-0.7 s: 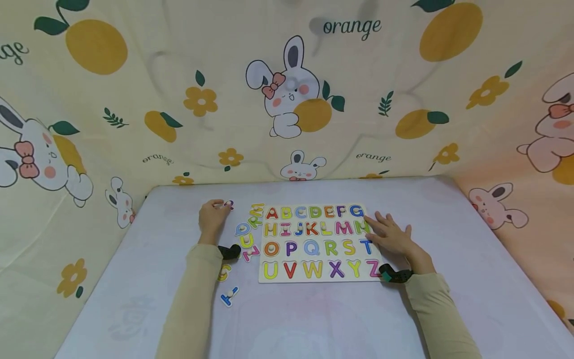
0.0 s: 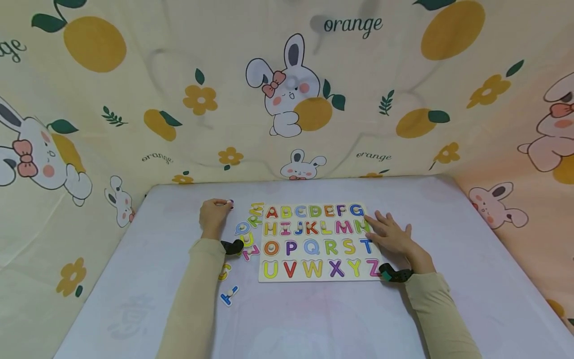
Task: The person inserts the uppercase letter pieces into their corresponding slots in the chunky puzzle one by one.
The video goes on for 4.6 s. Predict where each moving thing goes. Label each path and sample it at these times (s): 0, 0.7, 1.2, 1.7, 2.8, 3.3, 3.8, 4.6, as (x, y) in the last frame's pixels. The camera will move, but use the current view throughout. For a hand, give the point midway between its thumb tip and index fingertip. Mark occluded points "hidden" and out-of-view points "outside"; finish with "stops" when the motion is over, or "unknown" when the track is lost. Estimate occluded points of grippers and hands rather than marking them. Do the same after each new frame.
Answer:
purple letter P piece: (231, 203) (232, 203) (241, 204) (252, 210) (289, 243) stops
left hand: (235, 203) (235, 202) (244, 204) (256, 210) (292, 242) (296, 246) (296, 245) (260, 222)

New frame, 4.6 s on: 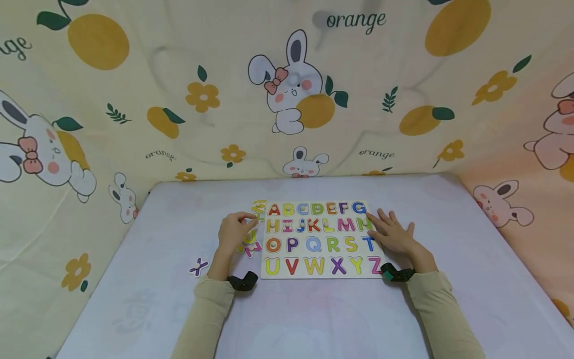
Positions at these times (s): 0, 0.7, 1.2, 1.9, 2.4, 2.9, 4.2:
light blue letter Q piece: (246, 225) (247, 225) (247, 225) (246, 221) (258, 222) (277, 223) (314, 244)
left hand: (262, 219) (251, 221) (249, 223) (249, 219) (264, 220) (282, 223) (317, 242)

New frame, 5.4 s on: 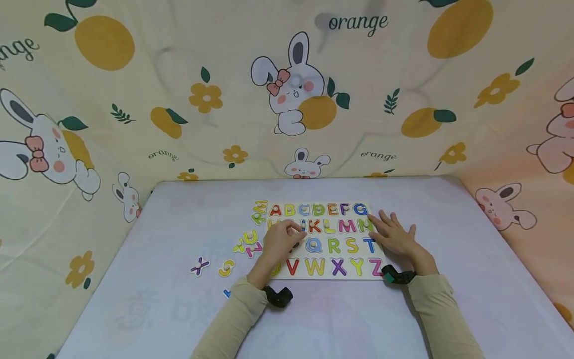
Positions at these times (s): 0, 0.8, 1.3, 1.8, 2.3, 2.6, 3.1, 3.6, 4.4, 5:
green letter R piece: (258, 217) (258, 218) (258, 218) (258, 218) (259, 217) (267, 220) (290, 226) (314, 239) (333, 245) (334, 245)
left hand: (308, 232) (269, 214) (262, 214) (262, 217) (261, 213) (268, 214) (294, 223) (317, 234) (337, 242) (339, 242)

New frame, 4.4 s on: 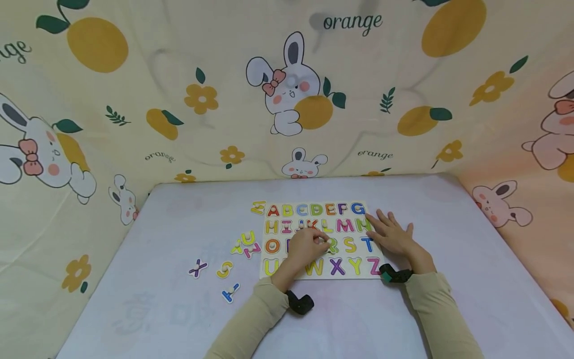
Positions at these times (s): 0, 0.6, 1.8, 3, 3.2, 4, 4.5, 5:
yellow letter S piece: (225, 269) (225, 269) (225, 269) (225, 269) (225, 269) (225, 269) (225, 267) (235, 257)
left hand: (335, 242) (337, 241) (320, 240) (243, 249) (236, 253) (230, 268) (230, 266) (240, 256)

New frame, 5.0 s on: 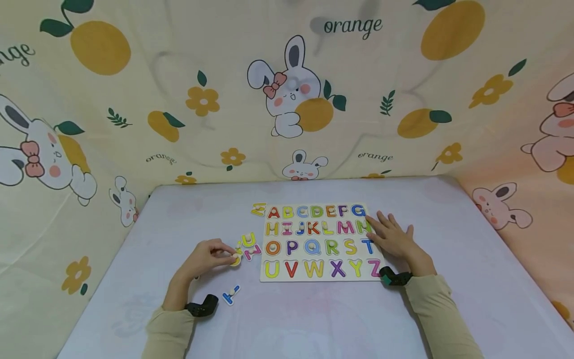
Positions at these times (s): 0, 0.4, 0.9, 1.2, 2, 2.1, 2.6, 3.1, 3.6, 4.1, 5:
yellow letter S piece: (236, 259) (251, 252) (269, 243) (279, 242) (327, 245) (333, 246) (349, 246) stops
left hand: (241, 258) (257, 249) (274, 238) (286, 238) (332, 244) (338, 245) (352, 244) (356, 245) (356, 246) (338, 245) (281, 247)

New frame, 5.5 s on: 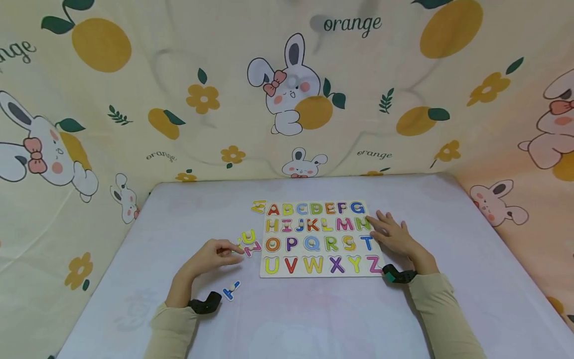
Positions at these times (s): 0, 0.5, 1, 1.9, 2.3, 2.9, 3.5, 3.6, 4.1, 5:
blue letter T piece: (231, 290) (231, 290) (232, 290) (247, 268) (260, 251) (290, 243) (315, 244) (318, 243) (334, 244) (359, 242)
left hand: (248, 258) (235, 281) (234, 291) (252, 268) (267, 253) (297, 242) (321, 241) (325, 241) (341, 242) (365, 240)

